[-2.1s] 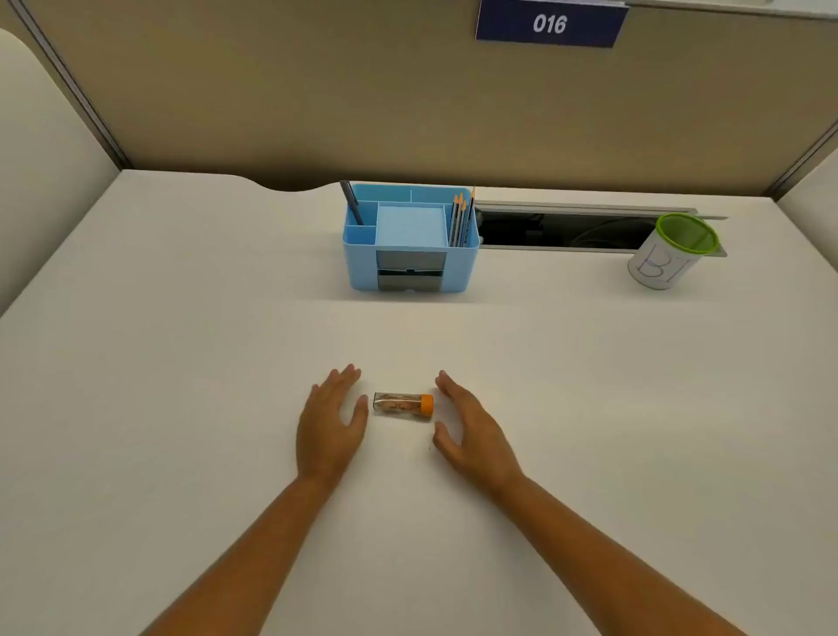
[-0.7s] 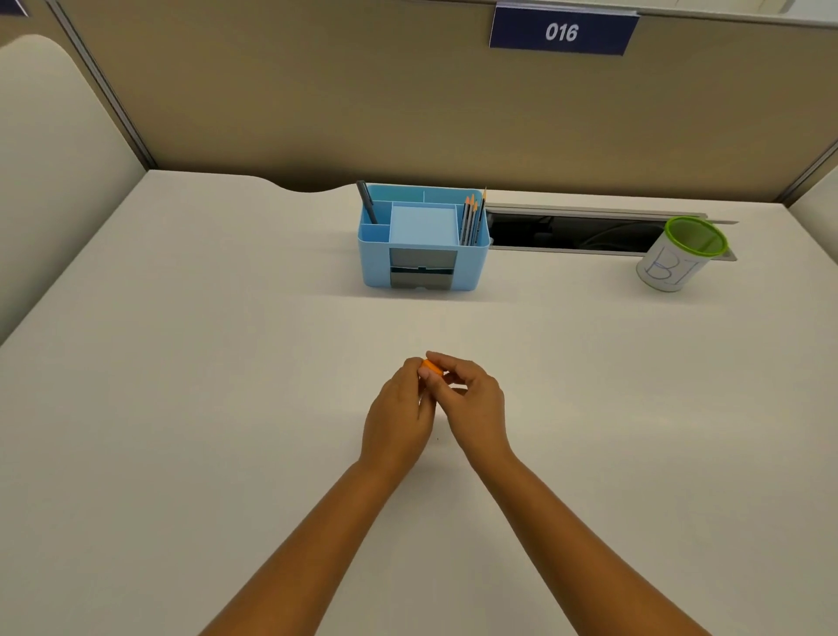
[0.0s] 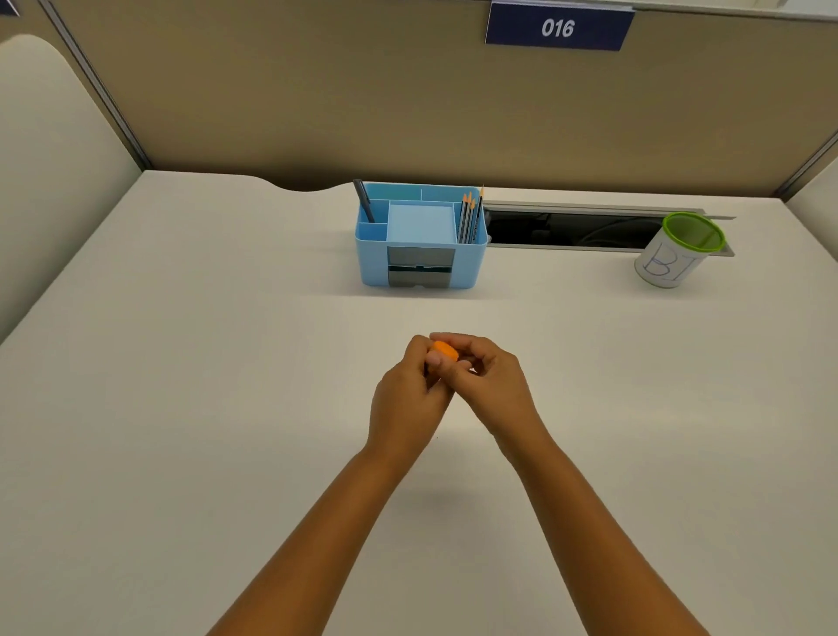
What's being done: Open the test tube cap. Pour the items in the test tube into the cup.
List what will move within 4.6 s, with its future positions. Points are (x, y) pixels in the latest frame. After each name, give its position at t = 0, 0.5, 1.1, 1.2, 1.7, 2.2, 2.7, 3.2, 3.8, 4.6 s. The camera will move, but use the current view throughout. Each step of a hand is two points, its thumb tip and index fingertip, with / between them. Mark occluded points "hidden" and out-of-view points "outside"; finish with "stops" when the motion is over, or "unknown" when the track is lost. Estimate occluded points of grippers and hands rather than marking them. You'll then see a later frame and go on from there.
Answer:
clear test tube: hidden (432, 357) (457, 347) (459, 348) (459, 345) (457, 346) (458, 344) (486, 342) (512, 346) (695, 262)
orange test tube cap: (444, 351) (442, 336) (456, 309) (458, 309) (461, 304) (456, 307) (438, 302) (400, 353) (421, 374) (419, 380)
left hand: (455, 359)/(445, 360) (463, 335)/(464, 337) (446, 306)/(481, 308) (449, 305)/(484, 310) (452, 298)/(486, 318) (446, 303)/(481, 328) (422, 296)/(458, 296) (411, 342)/(407, 348) (430, 379)/(416, 367) (429, 406)/(413, 376)
right hand: (428, 350)/(431, 330) (463, 317)/(444, 314) (439, 350)/(440, 343) (439, 353)/(444, 348) (439, 352)/(437, 329) (435, 356)/(443, 324) (452, 351)/(444, 355) (489, 357)/(481, 342) (528, 360)/(508, 358) (717, 276)/(695, 275)

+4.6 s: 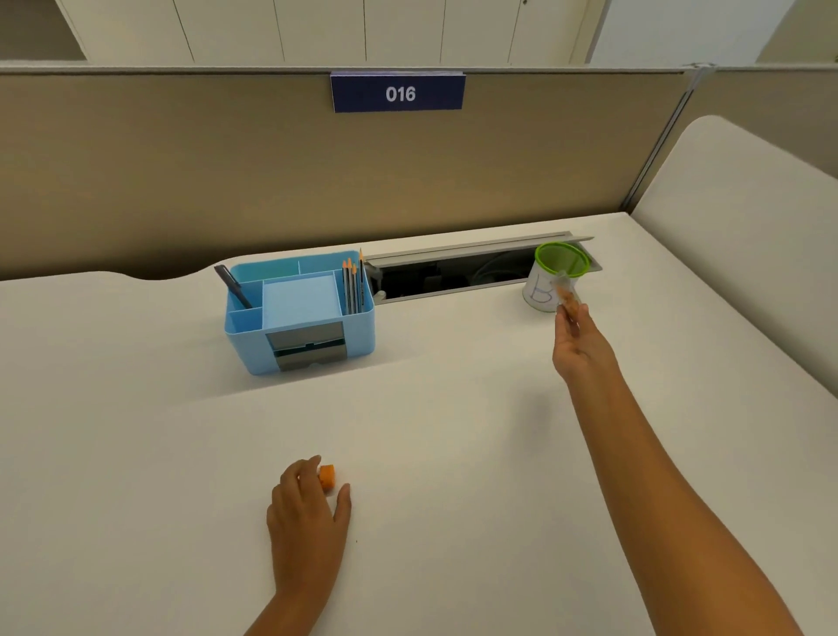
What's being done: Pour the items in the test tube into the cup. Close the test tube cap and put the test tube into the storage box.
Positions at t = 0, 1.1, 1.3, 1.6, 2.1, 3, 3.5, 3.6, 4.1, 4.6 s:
clear test tube: (566, 295) (603, 255) (601, 258) (604, 256) (598, 247) (583, 241) (476, 370) (454, 397) (372, 445) (366, 448)
orange test tube cap: (326, 477) (326, 477) (326, 477) (326, 477) (326, 477) (326, 477) (330, 475) (319, 467) (313, 434) (330, 431)
left hand: (345, 502)/(321, 472) (342, 492)/(321, 484) (343, 491)/(322, 484) (341, 491)/(321, 485) (346, 493)/(325, 486) (344, 490)/(325, 480) (332, 482)/(332, 466) (323, 472)/(319, 455) (303, 427)/(312, 426) (323, 424)/(320, 427)
right hand: (586, 306)/(569, 306) (607, 255)/(629, 256) (606, 258)/(627, 256) (608, 257)/(625, 251) (600, 248)/(616, 237) (598, 235)/(608, 244) (500, 372)/(503, 386) (477, 401)/(482, 416) (397, 447)/(409, 432) (375, 457)/(387, 440)

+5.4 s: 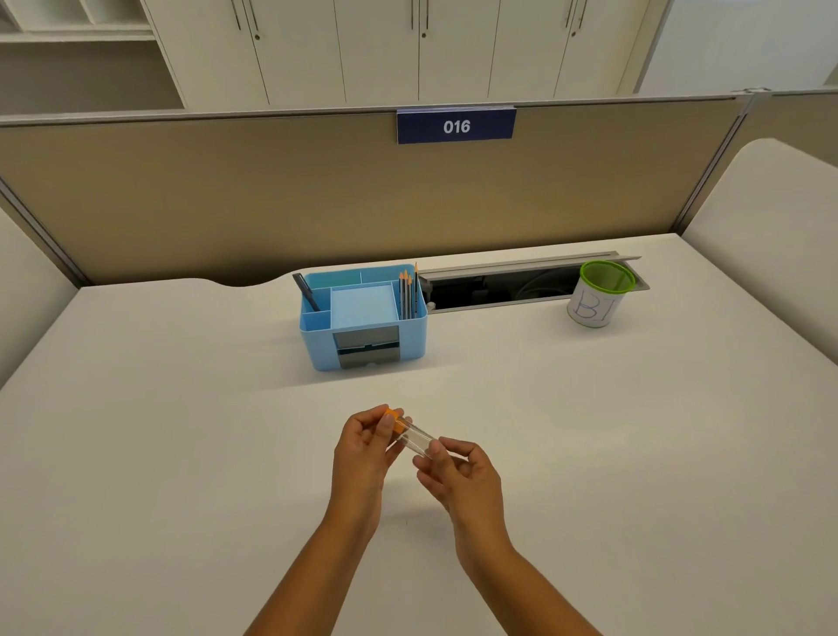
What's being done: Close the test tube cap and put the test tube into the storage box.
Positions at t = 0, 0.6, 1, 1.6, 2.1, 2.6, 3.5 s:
clear test tube: (419, 439) (404, 454) (410, 469) (422, 464) (420, 462) (397, 372) (377, 312)
orange test tube cap: (394, 420) (381, 424) (395, 440) (391, 456) (389, 460) (367, 375) (350, 316)
left hand: (388, 415)/(388, 406) (386, 418)/(385, 411) (410, 436)/(401, 428) (406, 447)/(400, 443) (396, 451)/(399, 443) (371, 363)/(348, 354) (367, 342)/(345, 311)
right hand: (433, 440)/(437, 436) (412, 456)/(414, 462) (430, 464)/(407, 480) (453, 444)/(426, 456) (448, 440)/(429, 460) (418, 352)/(420, 359) (390, 320)/(396, 303)

